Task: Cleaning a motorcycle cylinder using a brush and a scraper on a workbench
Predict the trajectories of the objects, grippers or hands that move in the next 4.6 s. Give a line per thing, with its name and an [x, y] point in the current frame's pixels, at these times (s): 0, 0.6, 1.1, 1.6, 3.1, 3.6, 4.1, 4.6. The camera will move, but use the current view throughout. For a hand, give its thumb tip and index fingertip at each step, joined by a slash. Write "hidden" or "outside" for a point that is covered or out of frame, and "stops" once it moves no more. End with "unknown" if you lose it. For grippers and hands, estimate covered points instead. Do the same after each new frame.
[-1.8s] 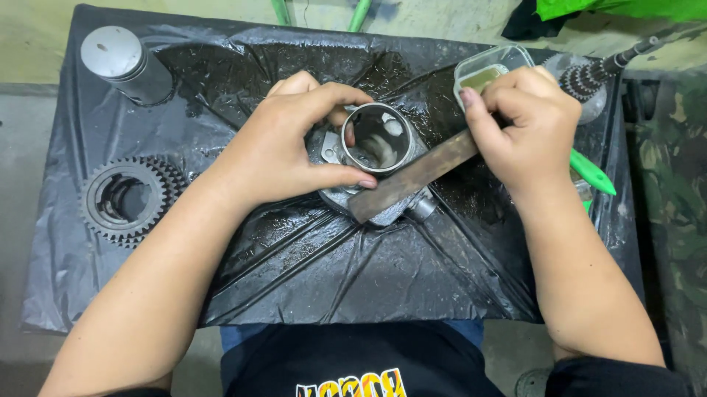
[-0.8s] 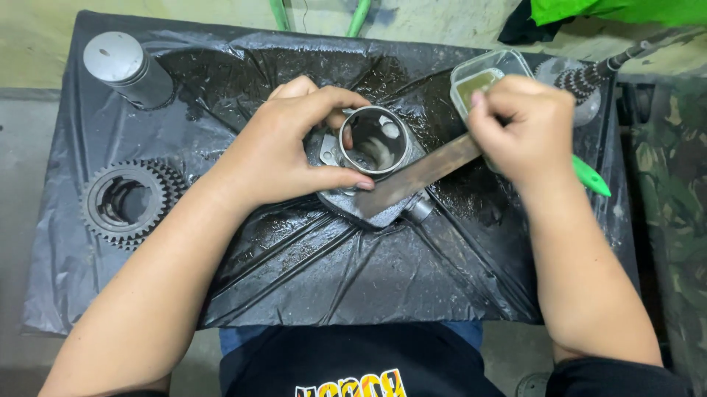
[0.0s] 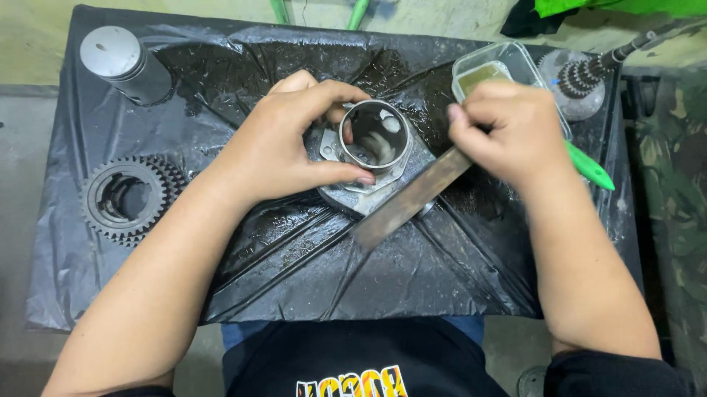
flat rusty metal scraper: [420, 192] [431, 185] [423, 192] [417, 192] [404, 205] [405, 191] [408, 184] [421, 175]
right hand: [452, 109]/[477, 134] [464, 102]/[494, 131] [453, 107]/[481, 134] [450, 114]/[478, 139] [437, 126]/[465, 152] [450, 115]/[472, 143] [451, 111]/[477, 141] [471, 104]/[487, 138]

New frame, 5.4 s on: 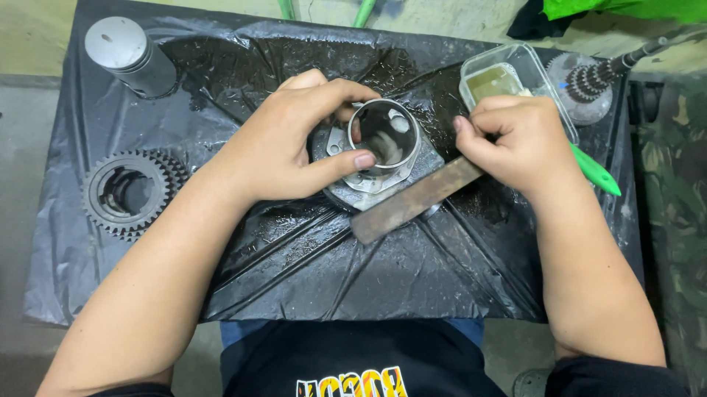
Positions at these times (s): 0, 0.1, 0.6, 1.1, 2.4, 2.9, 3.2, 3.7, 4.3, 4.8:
flat rusty metal scraper: [424, 195] [427, 180] [424, 175] [427, 195] [437, 179] [435, 170] [432, 211] [423, 182] [424, 187] [425, 176]
right hand: [458, 119]/[495, 151] [470, 109]/[510, 144] [474, 104]/[507, 141] [462, 118]/[496, 149] [479, 104]/[507, 136] [473, 101]/[506, 133] [451, 134]/[487, 154] [471, 102]/[497, 143] [465, 113]/[485, 147] [476, 105]/[504, 148]

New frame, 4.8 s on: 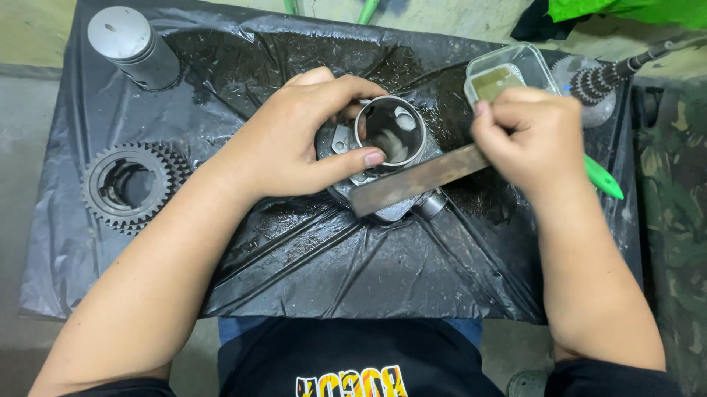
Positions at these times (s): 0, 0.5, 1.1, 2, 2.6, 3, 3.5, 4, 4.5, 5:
flat rusty metal scraper: [429, 175] [465, 157] [459, 155] [423, 173] [416, 175] [454, 151] [430, 180] [447, 151] [473, 134] [430, 163]
left hand: [380, 158]/[384, 103] [372, 155]/[387, 99] [370, 152]/[384, 100] [374, 156]/[384, 100] [371, 155]/[384, 100] [375, 154]/[383, 101] [376, 155]/[384, 101] [368, 145]/[384, 98] [370, 149]/[383, 98] [371, 153]/[383, 97]
right hand: [482, 105]/[509, 149] [511, 84]/[530, 127] [516, 72]/[520, 80] [493, 99]/[483, 114] [483, 96]/[475, 110] [508, 69]/[498, 93] [470, 113]/[476, 118] [482, 81]/[487, 102] [506, 65]/[519, 85] [475, 150]/[460, 98]

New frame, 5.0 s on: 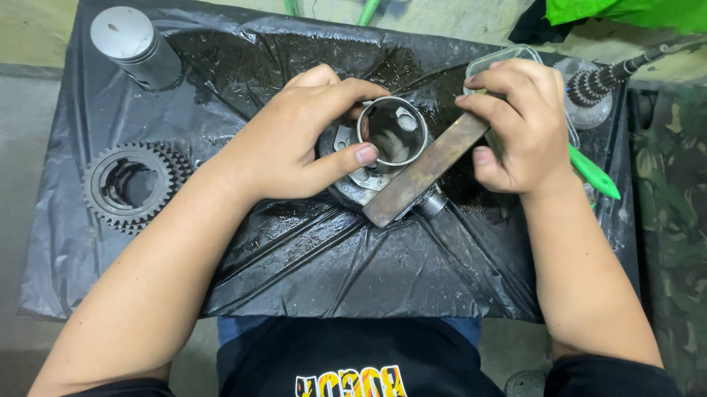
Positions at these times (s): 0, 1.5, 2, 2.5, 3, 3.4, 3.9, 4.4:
flat rusty metal scraper: [431, 163] [454, 142] [452, 147] [427, 176] [419, 187] [440, 160] [456, 146] [456, 149]
left hand: [374, 153]/[385, 98] [376, 153]/[385, 97] [378, 172]/[389, 100] [379, 174]/[388, 99] [377, 177]/[388, 101] [376, 176]/[388, 100] [377, 177]/[388, 99] [383, 186]/[377, 103]
right hand: [475, 151]/[461, 99] [484, 102]/[490, 79] [472, 103]/[487, 105] [441, 134]/[456, 123] [431, 149]/[431, 107] [459, 120]/[456, 86] [475, 109]/[483, 65] [473, 111]/[476, 72]

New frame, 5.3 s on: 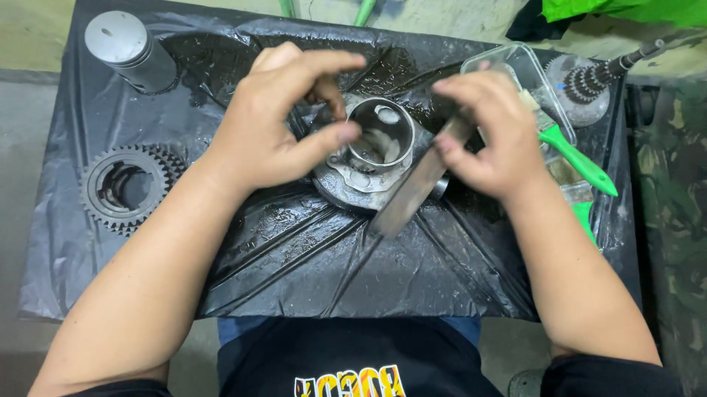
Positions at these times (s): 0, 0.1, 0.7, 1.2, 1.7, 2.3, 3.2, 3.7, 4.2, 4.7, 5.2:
flat rusty metal scraper: [425, 175] [445, 146] [452, 133] [451, 135] [445, 141] [450, 140] [422, 164] [415, 182] [424, 176] [421, 177] [421, 166]
left hand: [356, 131]/[360, 66] [348, 102]/[349, 62] [345, 94]/[342, 96] [343, 91]/[350, 90] [345, 93]/[351, 85] [348, 95]/[346, 97] [345, 94]/[344, 96] [346, 96]/[345, 97] [343, 95]/[349, 97] [372, 182]/[372, 94] [358, 169]/[359, 82]
right hand: [440, 136]/[439, 92] [464, 110]/[464, 68] [464, 103]/[465, 69] [467, 103]/[475, 61] [454, 118]/[466, 66] [444, 120]/[471, 66] [419, 148]/[446, 84] [413, 167]/[428, 95] [422, 164]/[438, 96] [418, 165]/[434, 96] [423, 151]/[438, 85]

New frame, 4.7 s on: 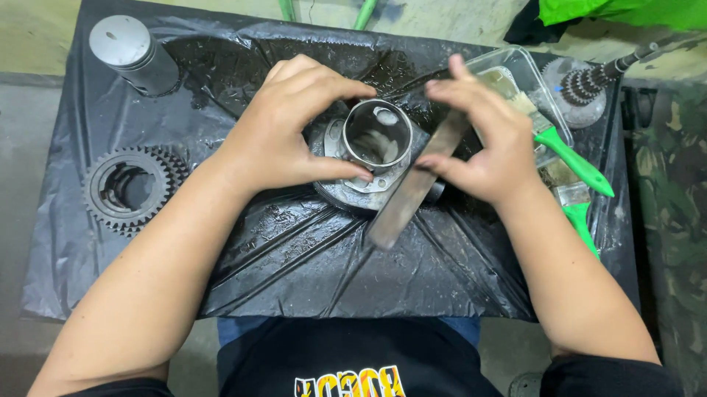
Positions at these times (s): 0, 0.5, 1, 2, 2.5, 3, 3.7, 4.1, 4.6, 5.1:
flat rusty metal scraper: [420, 178] [419, 167] [429, 148] [447, 136] [442, 138] [436, 145] [428, 153] [437, 145] [427, 154] [408, 172]
left hand: [372, 182]/[372, 96] [358, 169]/[359, 84] [357, 169]/[356, 87] [356, 169]/[355, 96] [356, 170]/[355, 98] [355, 169]/[353, 98] [354, 171]/[351, 98] [355, 168]/[350, 99] [354, 160]/[354, 98] [343, 139]/[363, 90]
right hand: [416, 166]/[432, 98] [422, 152]/[436, 88] [431, 131]/[453, 71] [449, 112]/[471, 64] [443, 114]/[463, 66] [437, 122]/[457, 66] [431, 124]/[446, 80] [442, 117]/[459, 70] [429, 130]/[440, 82] [412, 146]/[423, 93]

